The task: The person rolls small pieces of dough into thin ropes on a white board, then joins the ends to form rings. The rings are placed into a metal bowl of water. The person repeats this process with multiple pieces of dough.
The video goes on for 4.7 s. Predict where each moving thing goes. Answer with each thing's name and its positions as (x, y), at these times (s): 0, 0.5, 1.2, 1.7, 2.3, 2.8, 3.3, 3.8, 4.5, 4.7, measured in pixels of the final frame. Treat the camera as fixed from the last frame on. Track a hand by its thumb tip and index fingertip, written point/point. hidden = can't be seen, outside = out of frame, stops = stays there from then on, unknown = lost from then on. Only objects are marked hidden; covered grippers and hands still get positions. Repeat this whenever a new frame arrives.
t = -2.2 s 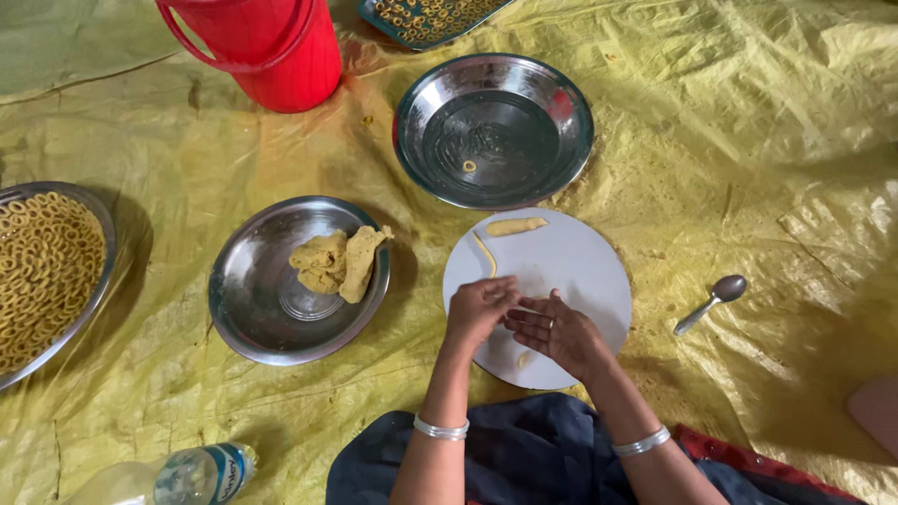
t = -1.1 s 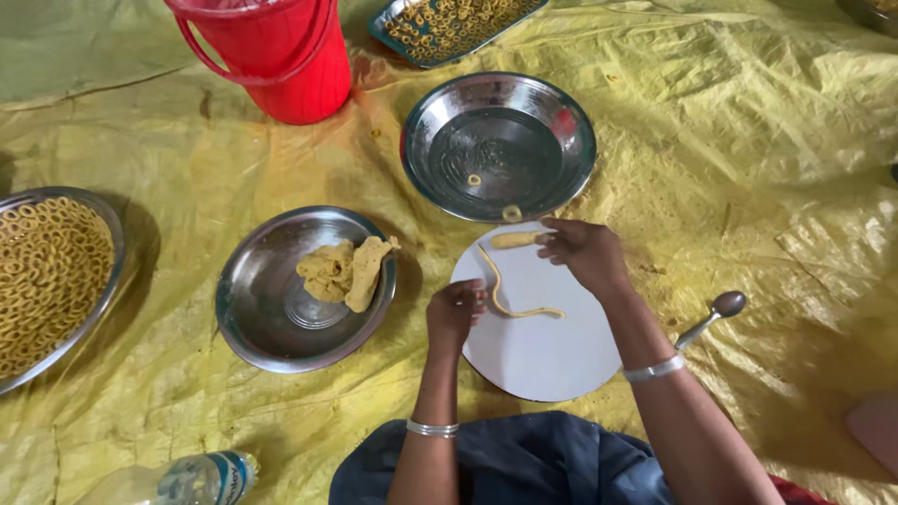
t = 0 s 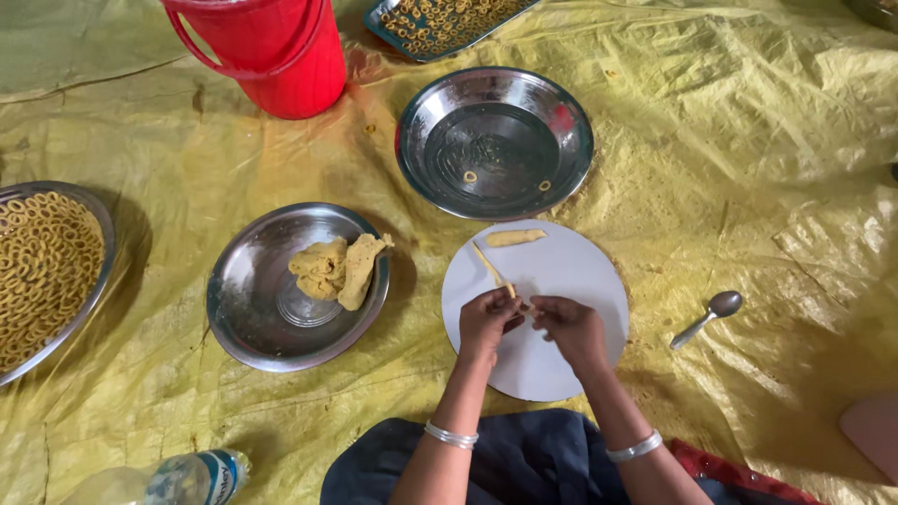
small dough ring: hidden hidden hidden (517, 323) (519, 332) (513, 327) (508, 316) (517, 312) (461, 126) (469, 138)
left hand: (517, 301)/(517, 293) (515, 301)/(516, 294) (511, 310)/(516, 306) (510, 312)/(513, 306) (511, 325)/(497, 288) (521, 327)/(515, 302) (512, 314)/(513, 299) (495, 293)/(498, 283) (495, 303)/(495, 307) (504, 316)/(511, 326)
right hand: (540, 313)/(532, 300) (530, 317)/(525, 300) (526, 316)/(529, 300) (522, 315)/(527, 302) (533, 323)/(518, 318) (582, 321)/(548, 317) (561, 315)/(545, 305) (537, 285)/(516, 302) (562, 336)/(529, 330) (547, 334)/(535, 332)

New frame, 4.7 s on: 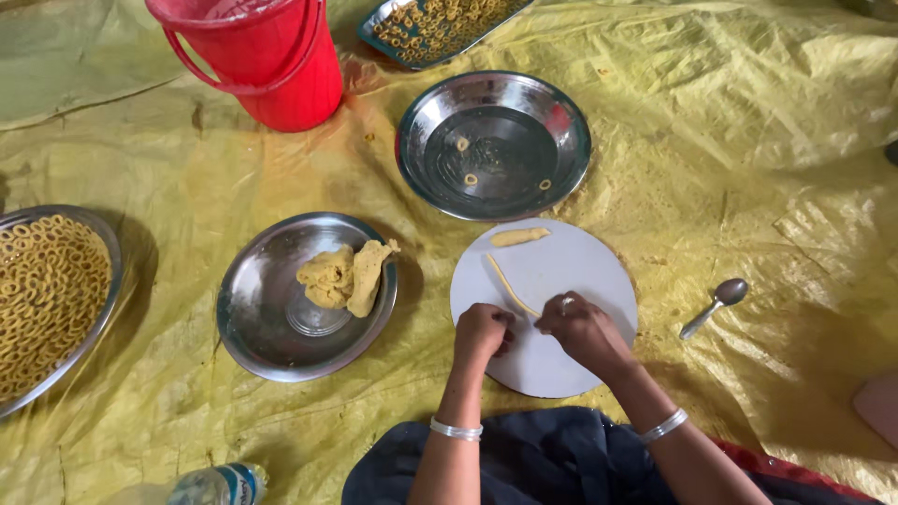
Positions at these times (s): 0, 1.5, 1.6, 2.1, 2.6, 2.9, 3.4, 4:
thin dough rope: (511, 290) (528, 281) (527, 282) (525, 286) (519, 300) (534, 300) stops
small dough ring: hidden (534, 306) (533, 310) (530, 318) (525, 331) (525, 334) (515, 320) (524, 319)
left hand: (508, 314)/(515, 324) (524, 297)/(527, 297) (525, 299)/(527, 302) (523, 313)/(505, 290) (522, 325)/(506, 295) (526, 322)/(518, 300) (521, 310)/(515, 293) (517, 296)/(517, 288)
right hand: (552, 329)/(540, 328) (545, 307)/(546, 287) (544, 308)/(546, 288) (537, 313)/(537, 296) (536, 324)/(524, 311) (550, 314)/(541, 303) (561, 296)/(556, 283) (547, 298)/(522, 309)

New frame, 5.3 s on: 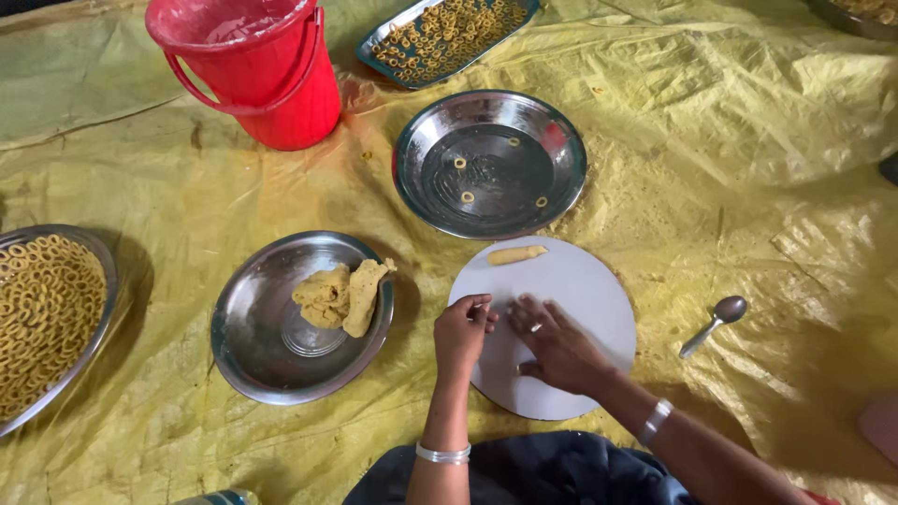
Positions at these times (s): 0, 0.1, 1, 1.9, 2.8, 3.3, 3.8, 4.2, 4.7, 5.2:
left hand: (486, 304)/(488, 298) (480, 306)/(484, 299) (472, 287)/(488, 298) (452, 287)/(459, 273) (442, 297)/(452, 301) (482, 363)/(483, 383) (512, 318)/(517, 304) (501, 306)/(504, 295) (510, 314)/(506, 306) (507, 322)/(506, 303)
right hand: (523, 354)/(525, 295) (518, 355)/(523, 292) (506, 370)/(505, 335) (488, 382)/(497, 327) (487, 326)/(490, 313) (480, 330)/(485, 320) (539, 307)/(540, 304) (532, 313)/(533, 304) (524, 321)/(523, 310) (520, 324)/(516, 312)

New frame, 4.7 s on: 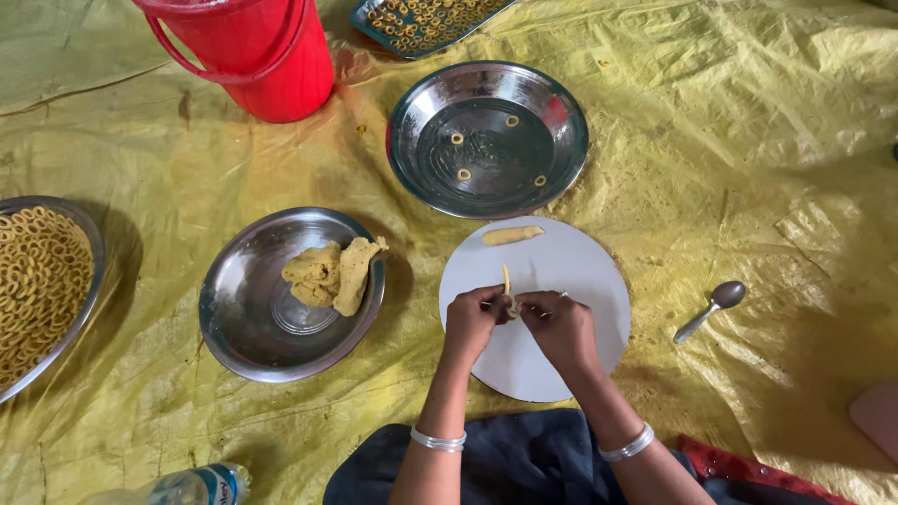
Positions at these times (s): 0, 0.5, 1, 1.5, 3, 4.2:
small dough ring: (512, 310) (509, 310) (511, 308) (509, 299) (511, 315) (544, 330)
left hand: (508, 299)/(505, 291) (505, 306)/(505, 287) (506, 297)/(501, 276) stops
right hand: (522, 307)/(521, 296) (518, 310)/(514, 297) (598, 291)/(597, 265) (646, 264)/(651, 255) (525, 301)/(523, 294) (530, 308)/(523, 313)

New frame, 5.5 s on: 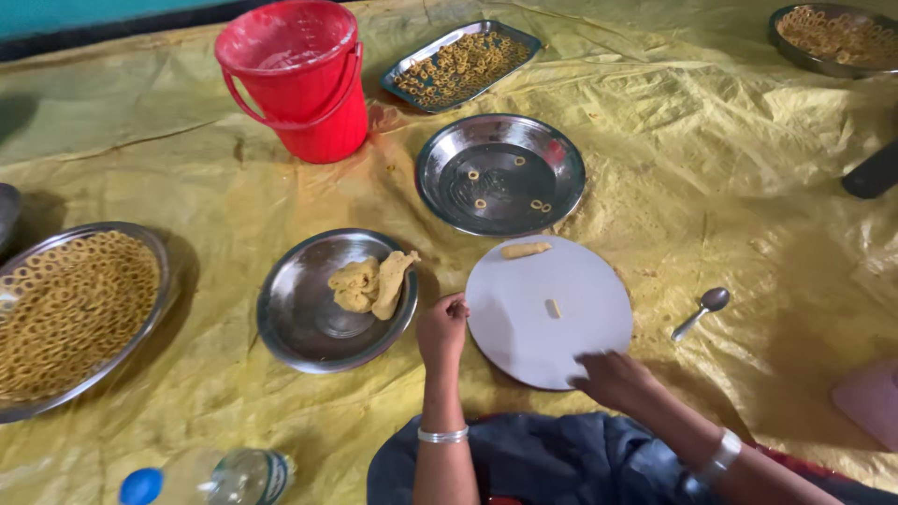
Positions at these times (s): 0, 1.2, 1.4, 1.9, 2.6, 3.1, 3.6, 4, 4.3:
thick dough log: (526, 250) (526, 250) (526, 250) (526, 250) (508, 244) stops
left hand: (465, 303)/(462, 298) (480, 295)/(482, 292) stops
right hand: (571, 383)/(579, 357) (510, 352)/(518, 298) (507, 342)/(527, 294) (529, 247)/(525, 229) (529, 250)/(523, 240) (524, 254)/(519, 237) (523, 253)/(522, 241) (522, 243)/(526, 239) (555, 246)/(530, 222)

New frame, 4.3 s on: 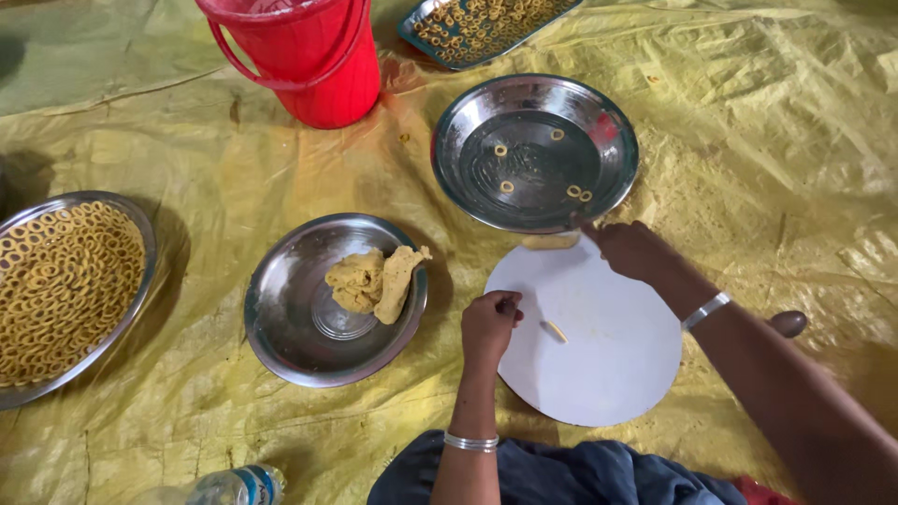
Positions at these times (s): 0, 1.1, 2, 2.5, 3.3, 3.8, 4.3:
thin dough rope: (554, 331) (566, 323) (571, 335) (583, 310) hidden hidden (577, 307)
left hand: (513, 301)/(520, 299) (516, 298)/(519, 299) (508, 299)/(509, 286) (506, 298)/(511, 288) (497, 336)/(473, 336) (502, 334)/(477, 337) (501, 330)/(484, 346)
right hand: (610, 251)/(581, 219) (561, 349)/(577, 310) (585, 323)/(585, 307) (594, 348)/(583, 316) (555, 305)/(597, 263) (538, 392)/(567, 333) (609, 318)/(591, 290)

